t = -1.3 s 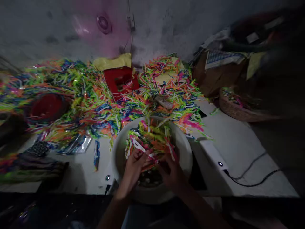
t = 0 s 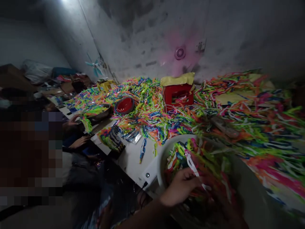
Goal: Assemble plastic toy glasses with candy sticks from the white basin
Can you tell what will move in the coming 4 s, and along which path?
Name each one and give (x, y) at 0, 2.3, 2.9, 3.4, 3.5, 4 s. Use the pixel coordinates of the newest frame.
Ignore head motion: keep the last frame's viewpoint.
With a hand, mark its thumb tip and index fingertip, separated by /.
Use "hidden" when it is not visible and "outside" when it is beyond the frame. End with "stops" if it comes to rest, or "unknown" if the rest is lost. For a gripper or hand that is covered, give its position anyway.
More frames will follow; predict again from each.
pink and white toy glasses: (194, 169) (149, 155) stops
green and white toy glasses: hidden (206, 184) (185, 169) (188, 173) stops
left hand: (209, 180)/(211, 179) (195, 187)/(197, 196) (197, 180)/(194, 184) (199, 185)/(199, 186) (199, 186)/(199, 186) (198, 184)/(199, 184)
right hand: (209, 198)/(205, 192) (215, 190)/(210, 186) (205, 196)/(201, 188) (204, 199)/(206, 197) (204, 200)/(206, 198) (203, 202)/(206, 200)

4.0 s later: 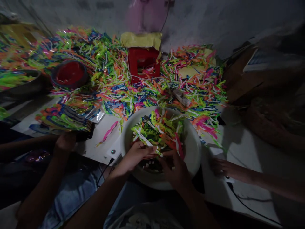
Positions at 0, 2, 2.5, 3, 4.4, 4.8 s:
green and white toy glasses: (147, 142) (120, 127) (120, 127) (120, 127) hidden hidden
blue and white toy glasses: hidden (143, 139) (146, 146) (150, 150) stops
left hand: (157, 148)/(158, 147) (152, 151)/(155, 151) (151, 145)/(146, 145) unknown
right hand: (160, 159)/(162, 157) (159, 171)/(158, 170) (168, 153)/(166, 146) (166, 162)/(163, 154) (163, 161)/(166, 163) (161, 162)/(159, 160)

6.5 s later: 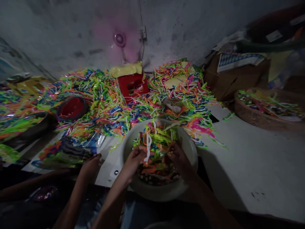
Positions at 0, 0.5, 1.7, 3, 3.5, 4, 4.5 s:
orange and white toy glasses: (148, 148) (153, 158) (142, 153) (111, 139) (103, 145) (103, 145) hidden
orange and white toy glasses: hidden hidden hidden hidden (143, 156) (142, 154) (138, 151)
left hand: (132, 149)/(135, 147) (150, 157)/(152, 160) (149, 155)/(148, 152) (123, 146)/(118, 135) (145, 155)/(147, 153) (147, 154)/(145, 150) (145, 154)/(141, 147)
right hand: (167, 153)/(169, 153) (163, 153)/(163, 155) (157, 168)/(157, 167) (159, 175)/(155, 174) (152, 167)/(153, 162) (155, 184)/(152, 180) (161, 164)/(159, 161)

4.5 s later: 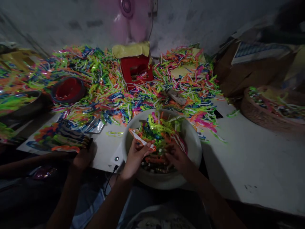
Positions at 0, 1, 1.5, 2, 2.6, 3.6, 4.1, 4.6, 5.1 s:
orange and white toy glasses: (142, 141) (147, 145) (122, 122) (116, 137) stops
green and white toy glasses: hidden hidden hidden hidden (159, 139) (149, 148) (145, 147) stops
left hand: (150, 143)/(145, 136) (154, 147)/(153, 140) (128, 133)/(122, 124) (161, 132)/(165, 128) (158, 149)/(159, 144) (151, 143)/(149, 135) (147, 143)/(146, 138) (148, 143)/(146, 137) (149, 143)/(146, 140)
right hand: (165, 154)/(163, 151) (156, 156)/(155, 158) unknown

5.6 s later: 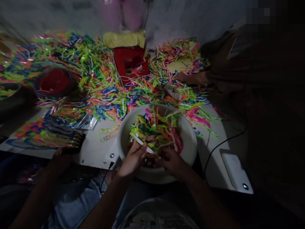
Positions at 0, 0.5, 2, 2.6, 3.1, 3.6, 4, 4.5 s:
green and white toy glasses: (144, 145) (140, 145) (110, 134) (110, 134) hidden hidden hidden hidden
orange and white toy glasses: hidden hidden hidden (161, 156) (152, 153) (152, 154) (147, 151) (142, 146)
left hand: (149, 143)/(149, 138) (145, 141)/(143, 134) (148, 151)/(150, 148) (153, 162)/(155, 157) (152, 154)/(151, 149) (150, 153)/(154, 153) (149, 143)/(147, 144) (145, 143)/(142, 137)
right hand: (154, 160)/(156, 157) (154, 156)/(155, 155) (159, 152)/(161, 152) (170, 155)/(168, 144) (166, 159)/(163, 152) (162, 163)/(157, 150) (160, 156)/(159, 141) (161, 159)/(157, 158)

